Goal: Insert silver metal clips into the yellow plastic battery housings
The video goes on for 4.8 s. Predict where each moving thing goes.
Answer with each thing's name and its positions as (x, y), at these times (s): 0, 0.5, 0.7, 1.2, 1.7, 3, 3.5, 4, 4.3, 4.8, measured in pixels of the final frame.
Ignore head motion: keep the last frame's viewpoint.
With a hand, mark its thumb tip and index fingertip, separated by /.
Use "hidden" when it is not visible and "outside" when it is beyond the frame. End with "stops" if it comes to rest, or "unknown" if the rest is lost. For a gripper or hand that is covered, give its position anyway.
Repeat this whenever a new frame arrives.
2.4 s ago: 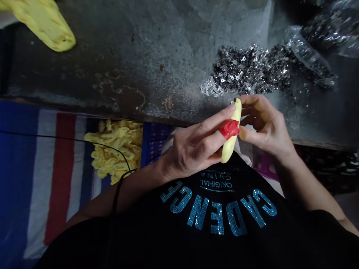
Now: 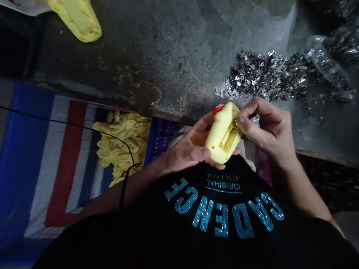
yellow plastic battery housing: (224, 133) (227, 135) (227, 135) (226, 133) (232, 134) (226, 127) hidden hidden hidden hidden
yellow plastic battery housing: hidden hidden hidden hidden hidden outside outside outside outside (207, 112)
left hand: (214, 159)/(222, 109) (216, 161)/(225, 112) (217, 163)/(226, 112) (215, 153)/(224, 109) (227, 168)/(229, 110) (222, 175)/(225, 130) unknown
right hand: (238, 120)/(242, 126) (240, 125)/(246, 132) (240, 125)/(246, 133) (244, 125)/(239, 123) (239, 131)/(239, 109) (229, 130)/(243, 89) outside outside outside (211, 126)/(215, 114)

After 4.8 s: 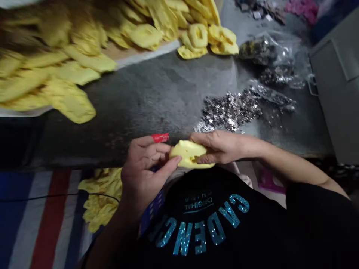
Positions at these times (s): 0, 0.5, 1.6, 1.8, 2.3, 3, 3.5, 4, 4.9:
yellow plastic battery housing: (191, 155) (221, 179) (224, 161) (225, 163) (220, 168) (222, 170) (222, 171) (221, 171) (229, 171)
small silver metal clip: hidden hidden (248, 133) (245, 144) (234, 149) (236, 150) (237, 151) (236, 153) hidden
left hand: (181, 156)/(171, 147) (217, 178)/(205, 175) (217, 161)/(207, 159) (218, 165)/(208, 161) (212, 173)/(205, 167) (217, 175)/(209, 167) (218, 175)/(209, 170) (216, 174)/(208, 168) (232, 199)/(228, 186)
right hand: (196, 165)/(197, 155) (251, 147)/(251, 144) (250, 135)/(250, 135) (249, 147)/(250, 146) (236, 153)/(236, 154) (239, 155)/(238, 156) (239, 157)/(236, 157) (243, 157)/(235, 155) (233, 159)/(232, 150)

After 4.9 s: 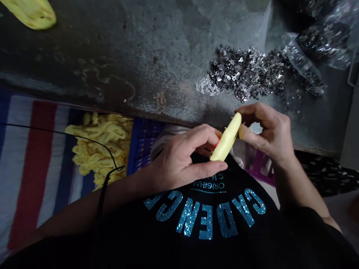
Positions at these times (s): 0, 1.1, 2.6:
yellow plastic battery housing: (227, 138) (221, 141) (183, 113)
left hand: (221, 170)/(220, 155) (222, 158)/(221, 139) (179, 137)/(162, 94)
right hand: (233, 128)/(236, 119) (220, 152)/(223, 127) (243, 109)/(242, 109)

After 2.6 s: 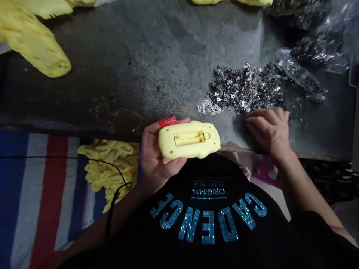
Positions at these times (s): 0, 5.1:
yellow plastic battery housing: (189, 140) (213, 156)
left hand: (187, 164)/(169, 125) (215, 175)/(202, 148)
right hand: (246, 123)/(245, 123) (234, 156)/(227, 156)

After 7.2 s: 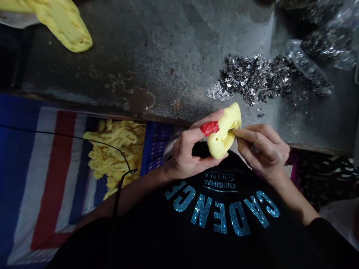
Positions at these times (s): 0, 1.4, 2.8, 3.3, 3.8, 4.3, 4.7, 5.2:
yellow plastic battery housing: (225, 131) (246, 134) (196, 123) (208, 132) (213, 134) stops
small silver metal clip: (232, 131) hidden (207, 119) (218, 129) hidden hidden hidden hidden
left hand: (225, 160)/(217, 124) (238, 172)/(243, 131) (174, 130)/(190, 103) (195, 142)/(202, 113) (207, 152)/(212, 114) (207, 160)/(210, 117) (210, 160)/(211, 118) (212, 152)/(215, 115)

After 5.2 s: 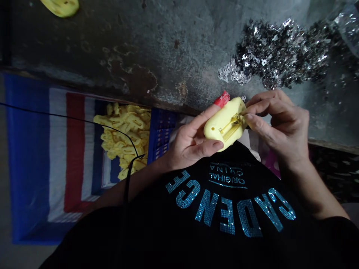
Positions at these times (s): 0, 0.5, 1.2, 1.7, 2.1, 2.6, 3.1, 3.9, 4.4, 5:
yellow plastic battery housing: (225, 124) (225, 126) (242, 130) (267, 148) (240, 127) (99, 137) hidden hidden hidden hidden
yellow plastic battery housing: (61, 6) (61, 6) (61, 6) (61, 6) (61, 6) (61, 6) hidden (260, 96) (260, 110) (247, 115)
small silver metal clip: hidden hidden hidden hidden hidden hidden hidden (275, 96) (284, 101) (271, 96)
left hand: (222, 147)/(229, 102) (223, 144)/(231, 102) (242, 175)/(263, 115) (252, 189)/(277, 138) (230, 170)/(229, 137) (105, 144)/(96, 138) (84, 99)/(126, 89) (232, 99)/(218, 95) (255, 118)/(232, 108) (243, 123)/(230, 113)
right hand: (244, 115)/(243, 119) (245, 124)/(236, 120) (242, 127)/(247, 98) (272, 150)/(308, 106) (246, 135)/(272, 83) (97, 5)/outside outside (281, 98)/(278, 95) (283, 109)/(283, 107) (274, 108)/(267, 104)

